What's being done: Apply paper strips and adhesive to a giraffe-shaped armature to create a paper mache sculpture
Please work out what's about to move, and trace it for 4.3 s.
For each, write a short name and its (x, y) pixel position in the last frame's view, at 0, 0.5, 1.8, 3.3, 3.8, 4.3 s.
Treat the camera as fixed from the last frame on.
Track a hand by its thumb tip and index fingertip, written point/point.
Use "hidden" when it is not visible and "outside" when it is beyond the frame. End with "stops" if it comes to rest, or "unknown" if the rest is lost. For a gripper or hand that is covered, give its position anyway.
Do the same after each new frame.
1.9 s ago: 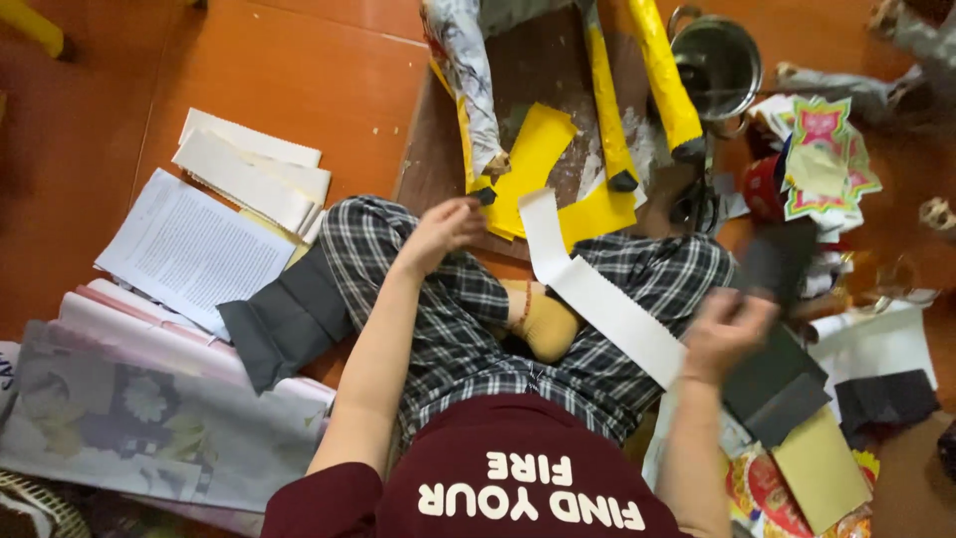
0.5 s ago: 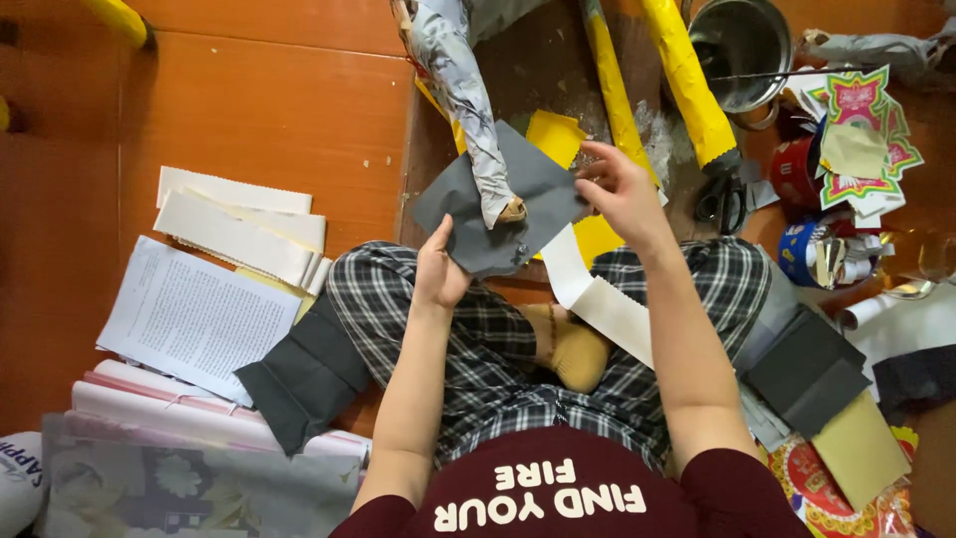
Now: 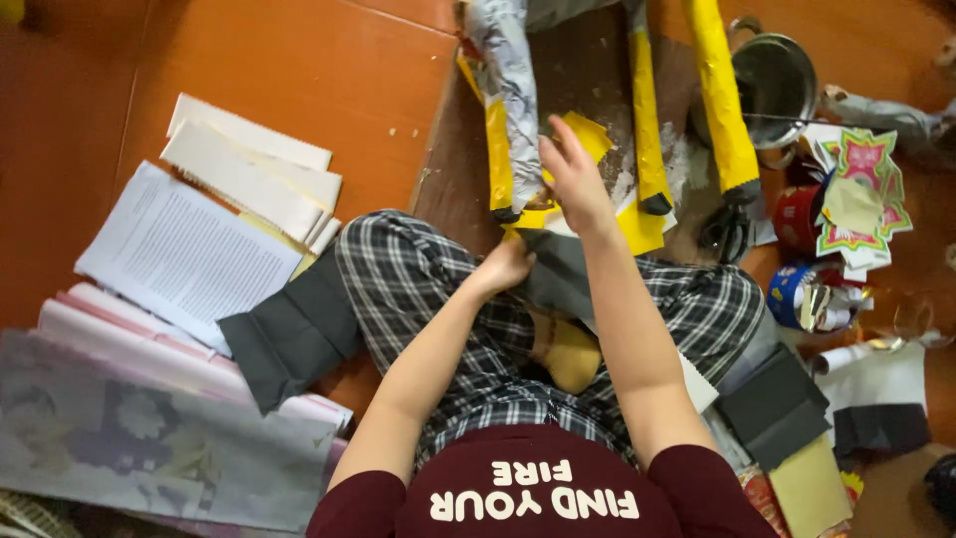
paper-covered giraffe armature: (515, 22) (543, 15) (530, 16) stops
black paper sheet: (556, 272) (551, 272) (536, 225) stops
printed white paper sheet: hidden hidden hidden (526, 307) (490, 290) (458, 172)
left hand: (539, 256)/(526, 258) (542, 236)/(536, 241) (476, 243)/(475, 229) (505, 305)/(500, 268) (493, 299)/(490, 265) (452, 79)/(434, 106)
right hand: (542, 146)/(551, 120) (519, 147)/(530, 117) (704, 232)/(721, 206) (554, 320)/(544, 303) (538, 243)/(542, 209) (485, 78)/(488, 98)

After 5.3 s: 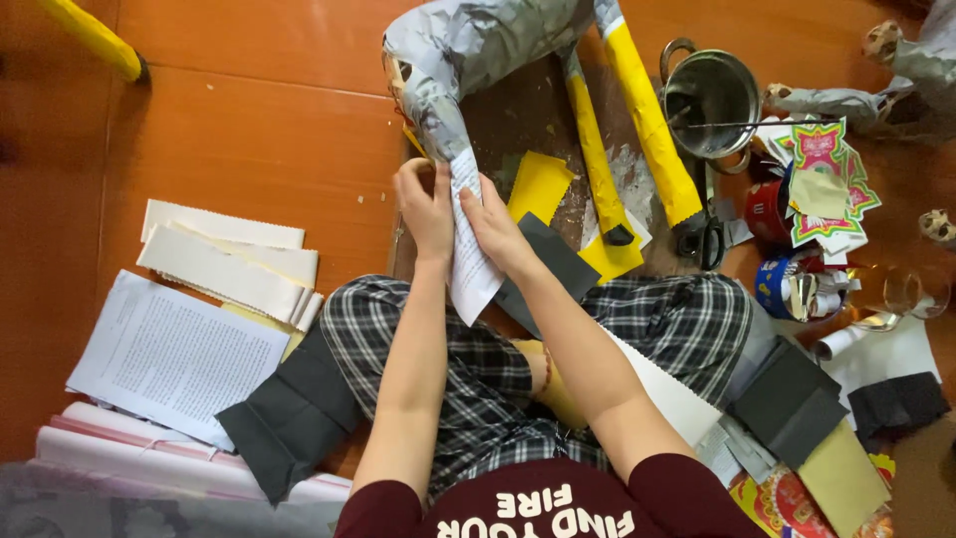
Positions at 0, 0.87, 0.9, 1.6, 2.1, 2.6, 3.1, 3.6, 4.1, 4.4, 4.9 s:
paper-covered giraffe armature: (485, 42) (491, 65) (492, 65) (499, 68) (494, 57) (497, 81) (495, 89) (507, 84) (470, 92) (467, 100) (471, 88)
black paper sheet: (553, 269) (553, 269) (553, 269) (553, 269) (553, 269) (553, 269) (553, 269) (553, 269) (553, 269) (553, 269) (535, 286)
printed white paper sheet: (471, 247) (480, 231) (480, 231) (480, 207) (477, 210) (479, 210) (486, 215) (487, 199) (481, 202) stops
left hand: (446, 168)/(437, 170) (486, 205)/(481, 206) (484, 204)/(481, 206) (494, 205)/(481, 205) (494, 213)/(482, 209) (506, 215)/(501, 201) (505, 222)/(501, 202) (536, 240)/(494, 199) (507, 232)/(477, 197) (500, 228)/(474, 197) (500, 229)/(479, 209)
right hand: (457, 185)/(462, 167) (487, 248)/(501, 218) (488, 247)/(496, 219) (496, 268)/(487, 259) (496, 286)/(483, 283) (496, 277)/(497, 267) (505, 258)/(516, 255) (501, 218)/(511, 221) (482, 272)/(517, 212) (513, 266)/(514, 219) (567, 272)/(573, 265)

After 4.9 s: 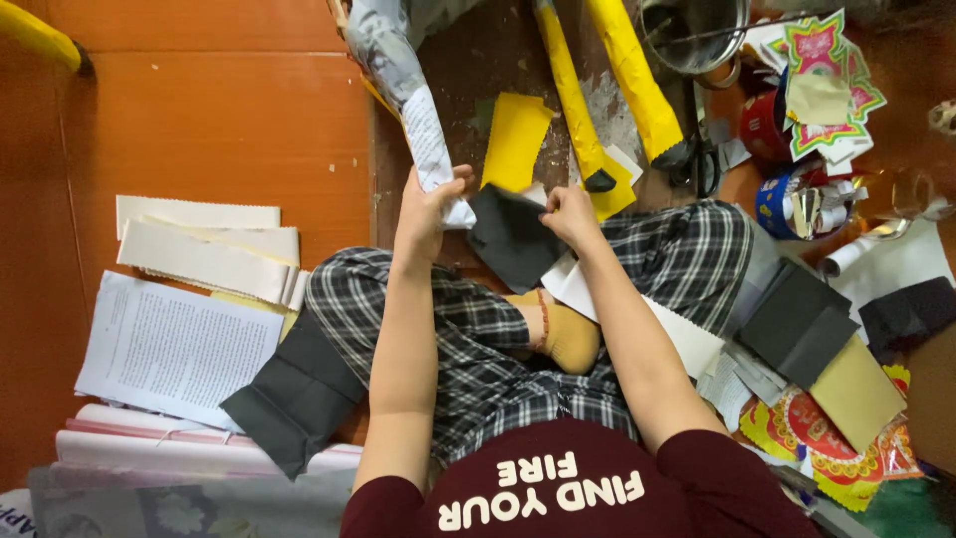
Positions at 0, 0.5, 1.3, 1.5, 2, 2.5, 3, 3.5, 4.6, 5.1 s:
paper-covered giraffe armature: (403, 22) outside (415, 7) (415, 7) (415, 7) (415, 7) (415, 7) (417, 6) (422, 8) (397, 33)
black paper sheet: (514, 236) (502, 220) (465, 252) (454, 240) (446, 245) (442, 248) (431, 239) (436, 213) (476, 213) (466, 217)
left hand: (464, 181)/(441, 162) (482, 188)/(452, 178) (421, 174)/(390, 156) (395, 229)/(343, 217) (385, 251)/(414, 232) (393, 242)/(417, 225) (387, 242)/(416, 223) (442, 210)/(419, 208) (465, 180)/(407, 150) (467, 176)/(413, 145)
right hand: (544, 218)/(550, 211) (522, 195)/(526, 190) (454, 192)/(441, 187) (455, 185)/(442, 178) (454, 184)/(442, 169) (449, 209)/(450, 149) (483, 291)/(443, 226) (456, 202)/(451, 187) (479, 163)/(469, 147) (462, 188)/(452, 182)

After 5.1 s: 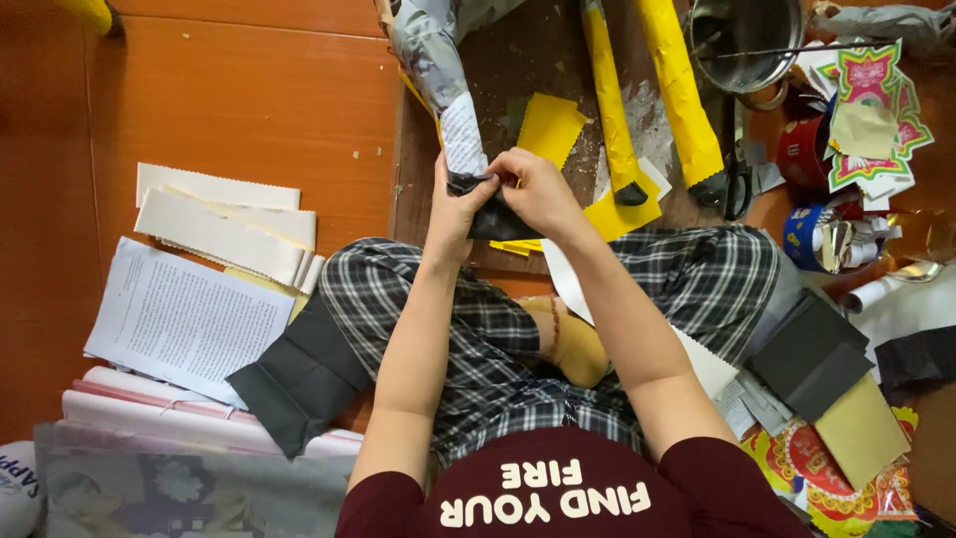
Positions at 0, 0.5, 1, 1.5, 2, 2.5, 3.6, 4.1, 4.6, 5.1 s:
paper-covered giraffe armature: (448, 22) (454, 10) (456, 13) (450, 30) (451, 35) (443, 36) (443, 29) outside outside outside
black paper sheet: (493, 214) (497, 207) (487, 216) (483, 213) (475, 209) (475, 212) (471, 208) (468, 208) (467, 204) (477, 195)
printed white paper sheet: (462, 138) (465, 134) (470, 128) (467, 136) (470, 137) (460, 135) (458, 134) (458, 138) (462, 134) (474, 122)
yellow paper strip with white back: (575, 291) (575, 291) (575, 291) (575, 291) (575, 291) (575, 291) (595, 297) (576, 278) (699, 192) (777, 195)
left hand: (501, 174)/(449, 137) (495, 172)/(472, 152) (474, 171)/(482, 157) (494, 184)/(485, 164) (494, 177)/(485, 170) (490, 181)/(473, 172) (484, 177)/(469, 166) (477, 179)/(464, 169) (477, 175)/(465, 169) (486, 166)/(488, 168)
right hand: (495, 186)/(486, 179) (487, 236)/(482, 211) (460, 144)/(484, 92) (485, 119)/(487, 78) (462, 240)/(468, 196) (480, 256)/(505, 180) (552, 243)/(584, 225) (571, 233)/(584, 226) (732, 122)/(720, 128) outside

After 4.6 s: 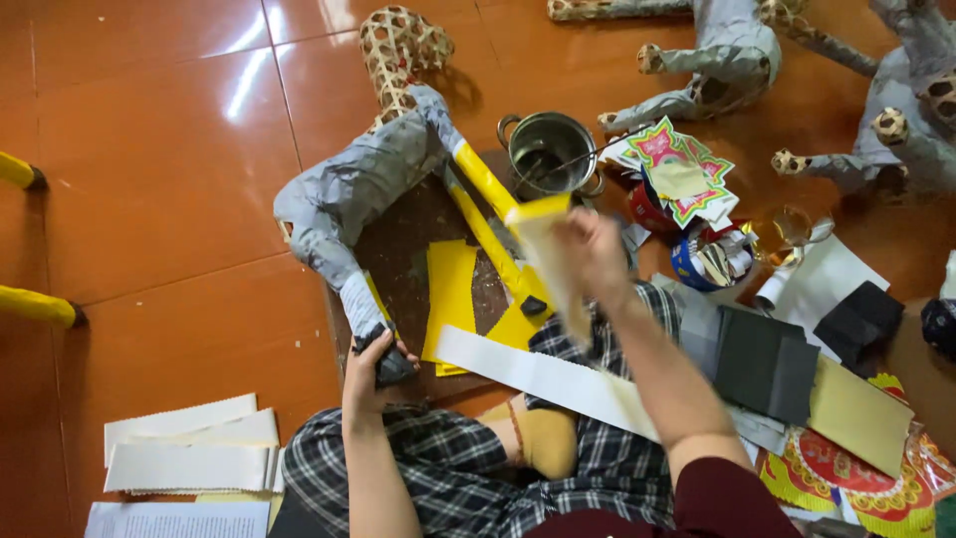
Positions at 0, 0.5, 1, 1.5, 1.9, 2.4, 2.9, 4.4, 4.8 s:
paper-covered giraffe armature: (370, 172) (375, 155) (372, 158) (358, 171) (357, 182) (344, 198) (346, 193) (338, 195) (350, 185)
black paper sheet: (387, 359) (392, 348) (396, 351) (398, 350) (395, 363) (387, 379) (407, 363) hidden (415, 364)
yellow paper strip with white back: (556, 276) (643, 224) (620, 234) (473, 268) (352, 335) (345, 319) (392, 311) (395, 297) (336, 281)
left hand: (386, 332)/(376, 330) (390, 322)/(395, 321) (395, 326)/(391, 321) (395, 320)/(380, 310) (337, 323)/(354, 308) (333, 341)/(360, 334) (364, 339)/(365, 337) (363, 329)/(382, 312) (361, 344)/(318, 334)
right hand: (539, 226)/(535, 232) (522, 135)/(525, 129) (525, 161)/(515, 162) (509, 247)/(484, 240) (393, 346)/(367, 332) (392, 367)/(364, 347) (430, 317)/(434, 346) (367, 327)/(390, 291) (365, 339)/(371, 329)

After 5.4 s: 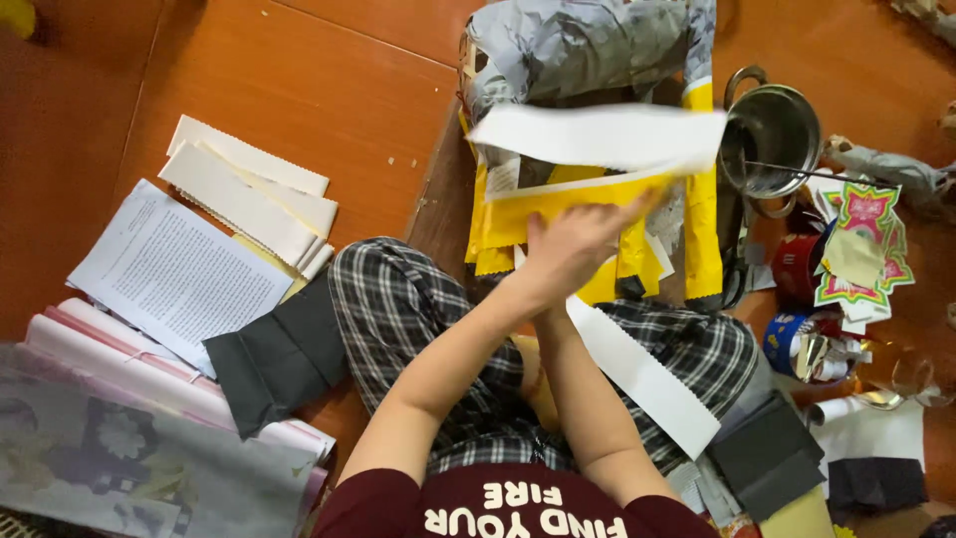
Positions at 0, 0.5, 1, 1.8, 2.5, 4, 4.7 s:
paper-covered giraffe armature: (575, 48) (578, 28) (584, 30) (576, 45) (585, 42) (588, 39) (576, 41)
black paper sheet: (505, 267) (501, 270) (505, 268) (505, 276) (492, 283) (504, 278) (496, 281)
yellow paper strip with white back: (612, 172) (577, 196) (541, 196) (503, 224) (462, 199) (556, 202) (590, 137)
left hand: (586, 230)/(633, 184) (531, 220)/(503, 204) (526, 221)/(501, 201) (501, 218)/(470, 177) (461, 203)/(487, 232) (530, 214)/(494, 166) (564, 174)/(562, 90)
right hand: (510, 225)/(518, 243) (529, 213)/(533, 230) (575, 202)/(568, 206) (496, 180)/(494, 183) (498, 178)/(481, 185) (496, 171)/(495, 175) (530, 170)/(560, 170)

